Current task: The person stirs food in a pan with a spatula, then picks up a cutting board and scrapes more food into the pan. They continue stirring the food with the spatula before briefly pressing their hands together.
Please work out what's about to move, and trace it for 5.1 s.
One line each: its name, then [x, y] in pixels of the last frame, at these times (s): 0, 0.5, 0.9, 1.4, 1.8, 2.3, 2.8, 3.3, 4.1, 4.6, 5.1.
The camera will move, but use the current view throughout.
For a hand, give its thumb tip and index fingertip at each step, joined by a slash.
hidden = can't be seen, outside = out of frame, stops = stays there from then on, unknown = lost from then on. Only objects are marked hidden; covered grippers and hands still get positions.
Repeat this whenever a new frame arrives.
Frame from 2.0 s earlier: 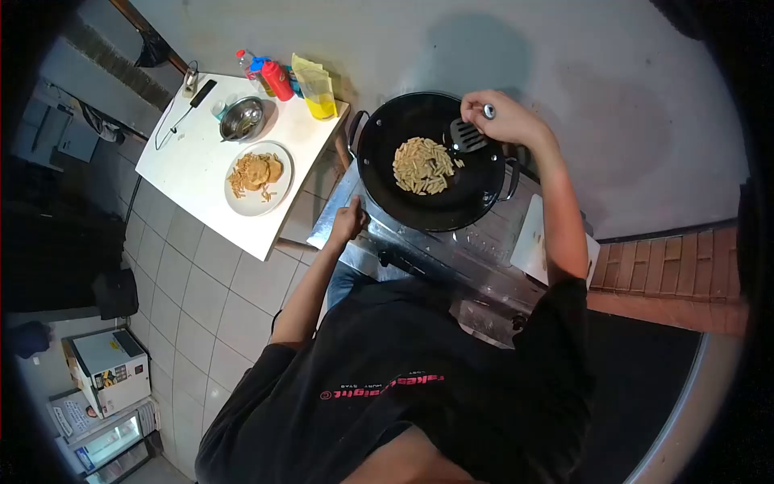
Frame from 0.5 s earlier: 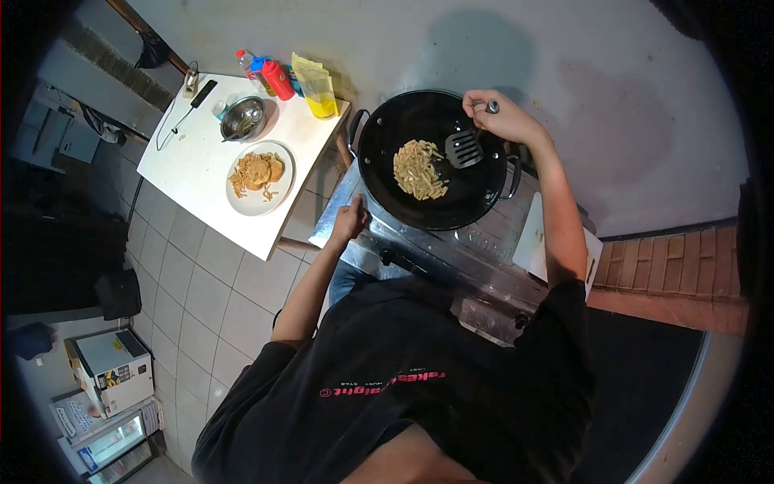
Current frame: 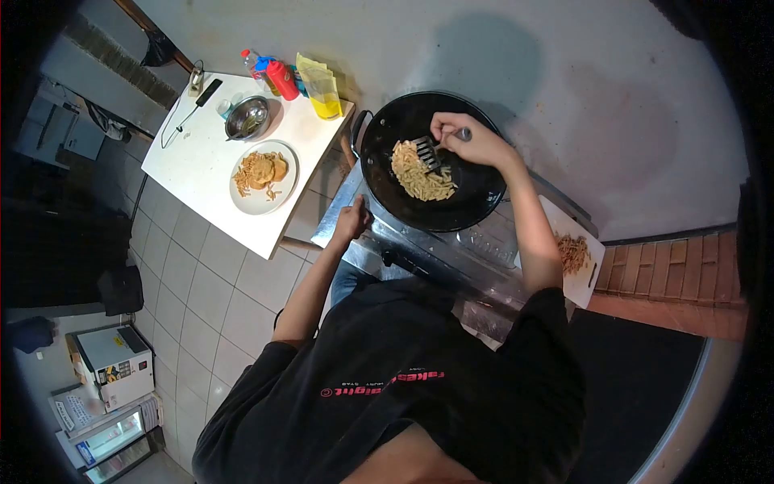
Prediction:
black slotted spatula with grey handle: [435, 148] [415, 199] [438, 169] [437, 200] [467, 176] [467, 175] [466, 174] [465, 175] [472, 159] [464, 170] [420, 182]
right hand: [447, 140]/[444, 139] [421, 251]/[400, 235] [446, 201]/[436, 192] [459, 227]/[457, 229] [476, 199]/[473, 199] [472, 193]/[470, 190] [470, 203]/[465, 201] [474, 190]/[472, 187] [493, 156]/[492, 156] [479, 148]/[475, 147] [423, 242]/[405, 214]

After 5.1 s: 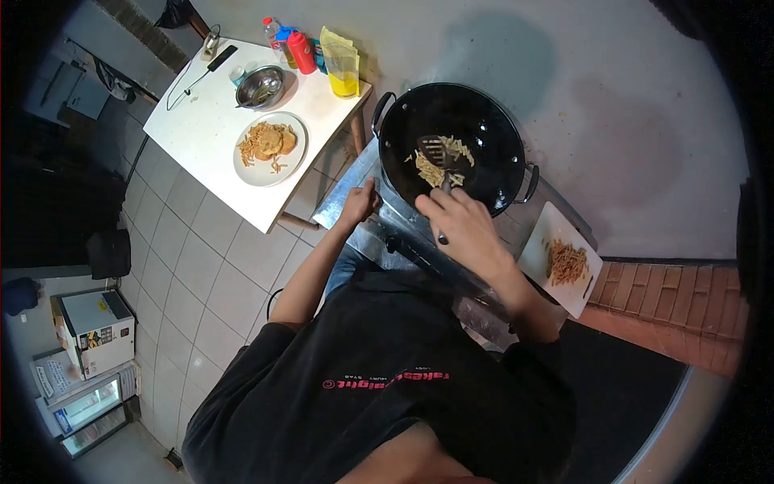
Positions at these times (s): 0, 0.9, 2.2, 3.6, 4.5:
black slotted spatula with grey handle: [445, 172] [495, 144] [487, 152] [446, 176] [510, 150]
right hand: [439, 233]/[426, 202] [512, 140]/[512, 141] [507, 156]/[507, 155] [448, 242]/[433, 230] [517, 158]/[523, 154]

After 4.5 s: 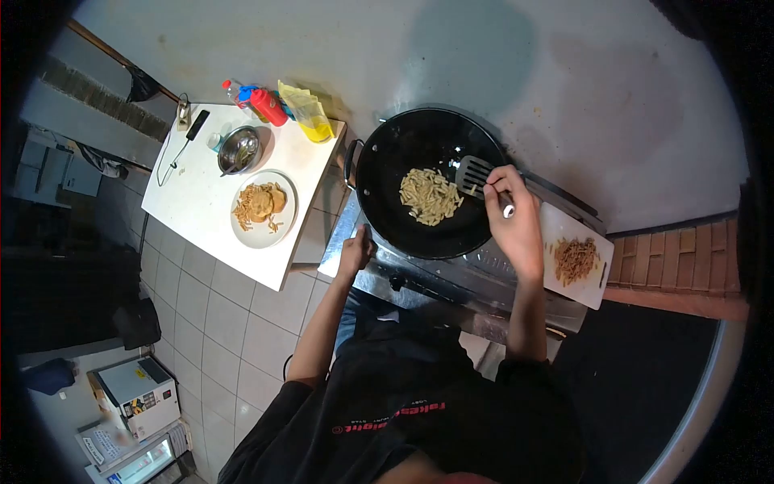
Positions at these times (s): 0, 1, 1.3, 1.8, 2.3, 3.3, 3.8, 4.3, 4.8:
black slotted spatula with grey handle: [480, 181] [429, 156] [469, 177] [450, 210] [411, 209] [439, 199] [441, 206] [430, 200] [432, 211]
left hand: [360, 222]/[367, 253] [341, 215]/[340, 236] [338, 204]/[343, 210] [348, 214]/[351, 206] [354, 220]/[356, 206] [353, 217]/[357, 207] [354, 219]/[357, 208] [354, 205]/[355, 205] [353, 201]/[355, 209]
right hand: [490, 188]/[495, 183] [452, 146]/[458, 142] [480, 152]/[484, 142] [472, 189]/[463, 212] [395, 263]/[403, 262] [439, 228]/[442, 241] [452, 227]/[448, 242] [466, 209]/[453, 229] [455, 216]/[450, 237]

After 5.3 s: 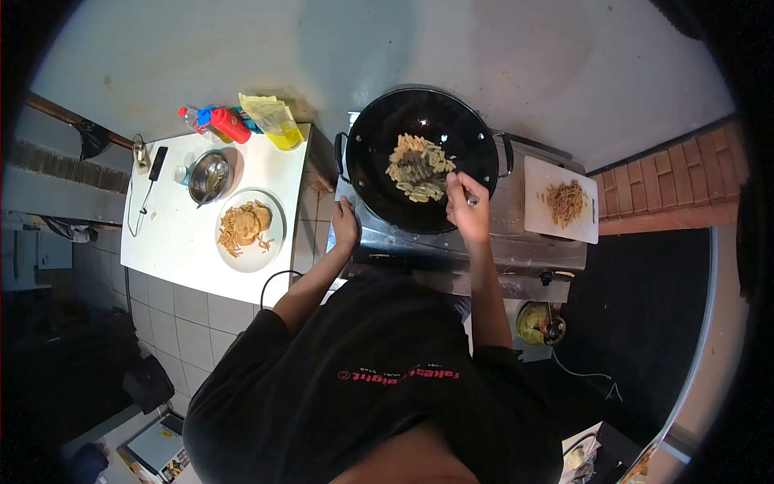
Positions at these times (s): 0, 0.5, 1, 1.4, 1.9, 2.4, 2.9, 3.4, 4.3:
black slotted spatula with grey handle: [431, 178] [431, 178] [425, 182] [430, 180] [431, 177] [436, 178] [421, 156] [424, 157] [430, 174]
right hand: [450, 177]/[448, 197] [460, 170]/[455, 196] [450, 171]/[448, 197] [464, 172]/[460, 201] [459, 164]/[462, 193] [466, 164]/[463, 194] [446, 144]/[449, 171] [449, 136]/[454, 166] [466, 166]/[469, 194]

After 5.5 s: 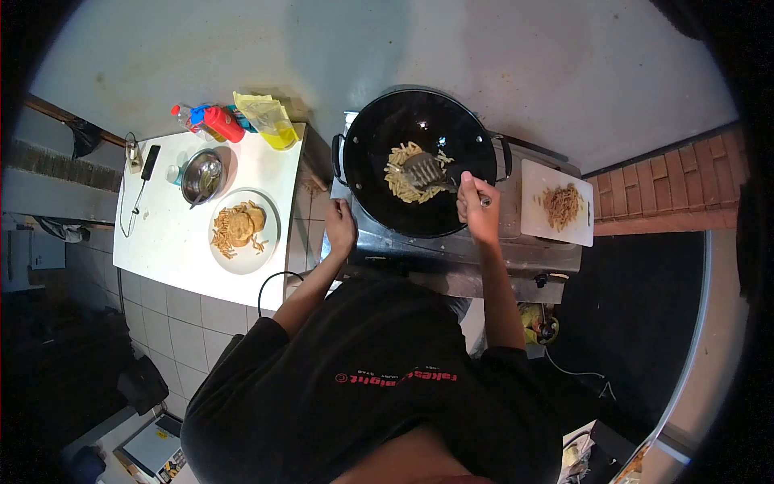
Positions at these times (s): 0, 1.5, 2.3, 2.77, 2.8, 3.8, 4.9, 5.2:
black slotted spatula with grey handle: [439, 178] [467, 180] [470, 170] [445, 168] [448, 167] [464, 165] [429, 137] [455, 130]
right hand: [467, 174]/[464, 199] [457, 202]/[457, 202] [459, 113]/[487, 130] [444, 121]/[472, 139] [446, 119]/[474, 139] [448, 124]/[467, 142] [449, 133]/[437, 132] [468, 123]/[462, 121]

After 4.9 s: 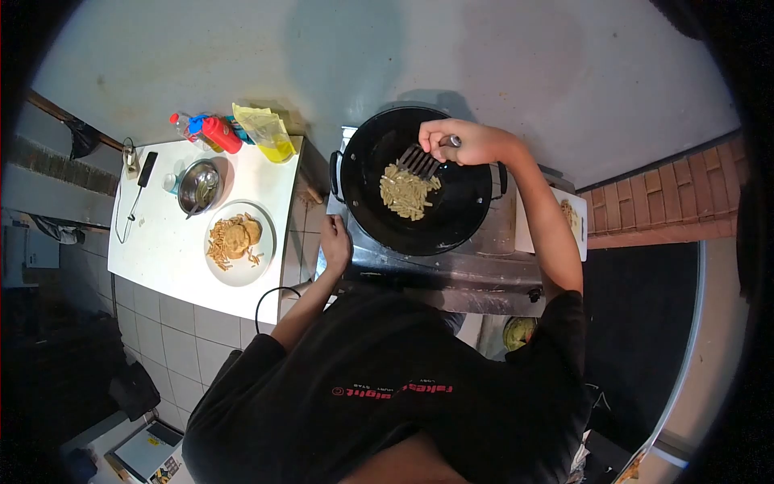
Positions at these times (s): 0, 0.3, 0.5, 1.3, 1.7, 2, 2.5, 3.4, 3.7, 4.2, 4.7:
black slotted spatula with grey handle: [427, 157] [453, 150] [447, 166] [418, 202] [423, 234] [420, 211] [471, 185] [401, 211] [407, 219] [429, 186] [471, 167]
right hand: [447, 153]/[435, 153] [466, 144]/[460, 141] [475, 155]/[468, 152] [427, 265]/[407, 253] [429, 295]/[404, 278] [425, 257]/[405, 246] [485, 147]/[482, 150] [408, 275]/[391, 266] [409, 288]/[388, 270] [427, 238]/[412, 224] [485, 153]/[482, 155]

